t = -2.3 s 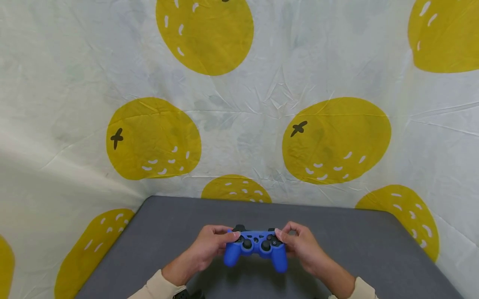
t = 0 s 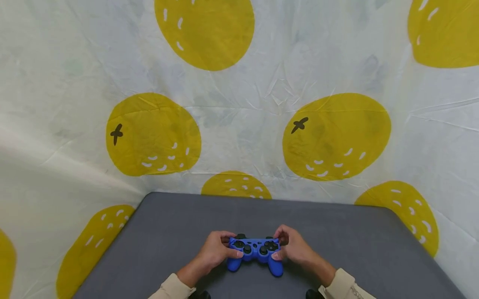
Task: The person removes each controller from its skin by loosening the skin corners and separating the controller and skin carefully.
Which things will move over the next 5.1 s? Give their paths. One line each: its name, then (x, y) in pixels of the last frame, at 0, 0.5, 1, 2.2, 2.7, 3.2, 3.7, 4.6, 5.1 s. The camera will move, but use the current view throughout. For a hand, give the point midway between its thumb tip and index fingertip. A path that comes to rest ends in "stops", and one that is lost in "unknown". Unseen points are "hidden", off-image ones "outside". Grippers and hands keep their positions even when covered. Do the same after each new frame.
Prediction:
right hand: (278, 250) (278, 250) (273, 259) (268, 243) (271, 247) (271, 251) (253, 243) (257, 248) (280, 259)

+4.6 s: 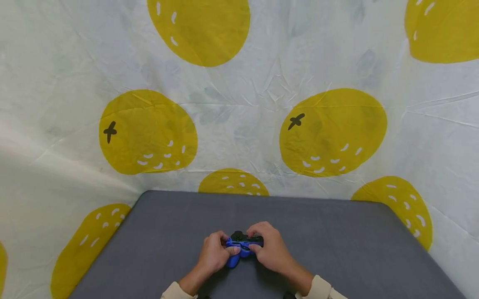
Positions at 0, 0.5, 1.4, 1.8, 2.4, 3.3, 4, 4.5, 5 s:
left hand: (240, 247) (242, 248) (243, 250) (242, 255) (241, 256) (241, 254) (241, 261) (239, 253) (241, 249)
right hand: (255, 245) (278, 255) (274, 260) (275, 261) (276, 258) (272, 257) (277, 265) (274, 260) (276, 254)

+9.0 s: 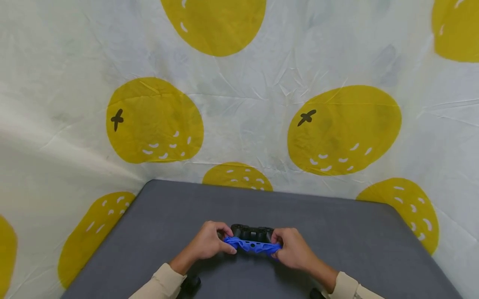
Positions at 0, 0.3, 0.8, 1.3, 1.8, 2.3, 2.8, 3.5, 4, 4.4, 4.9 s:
blue silicone controller skin: (253, 246) (253, 246) (251, 247) (250, 249) (251, 247) (254, 239) (254, 234) (257, 234) (261, 238) (264, 243) (269, 243)
left hand: (239, 246) (239, 246) (238, 246) (236, 249) (238, 247) (243, 239) (244, 233) (247, 230) (252, 234) (252, 236) (257, 234)
right hand: (279, 252) (279, 251) (278, 252) (278, 254) (276, 256) (271, 249) (272, 230) (273, 226) (277, 224) (279, 224) (283, 224)

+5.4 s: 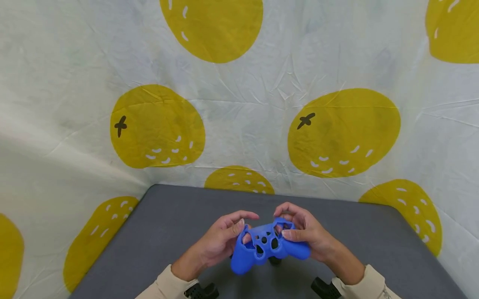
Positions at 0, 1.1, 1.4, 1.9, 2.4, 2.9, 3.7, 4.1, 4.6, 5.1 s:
blue silicone controller skin: (266, 243) (263, 233) (265, 231) (272, 228) (281, 229) (290, 227) (304, 230) (307, 229) (313, 229) (316, 232)
left hand: (258, 221) (249, 223) (250, 220) (256, 218) (266, 219) (275, 218) (289, 221) (293, 221) (299, 222) (302, 225)
right hand: (283, 224) (286, 224) (290, 222) (296, 220) (305, 220) (315, 220) (328, 221) (331, 221) (336, 222) (340, 225)

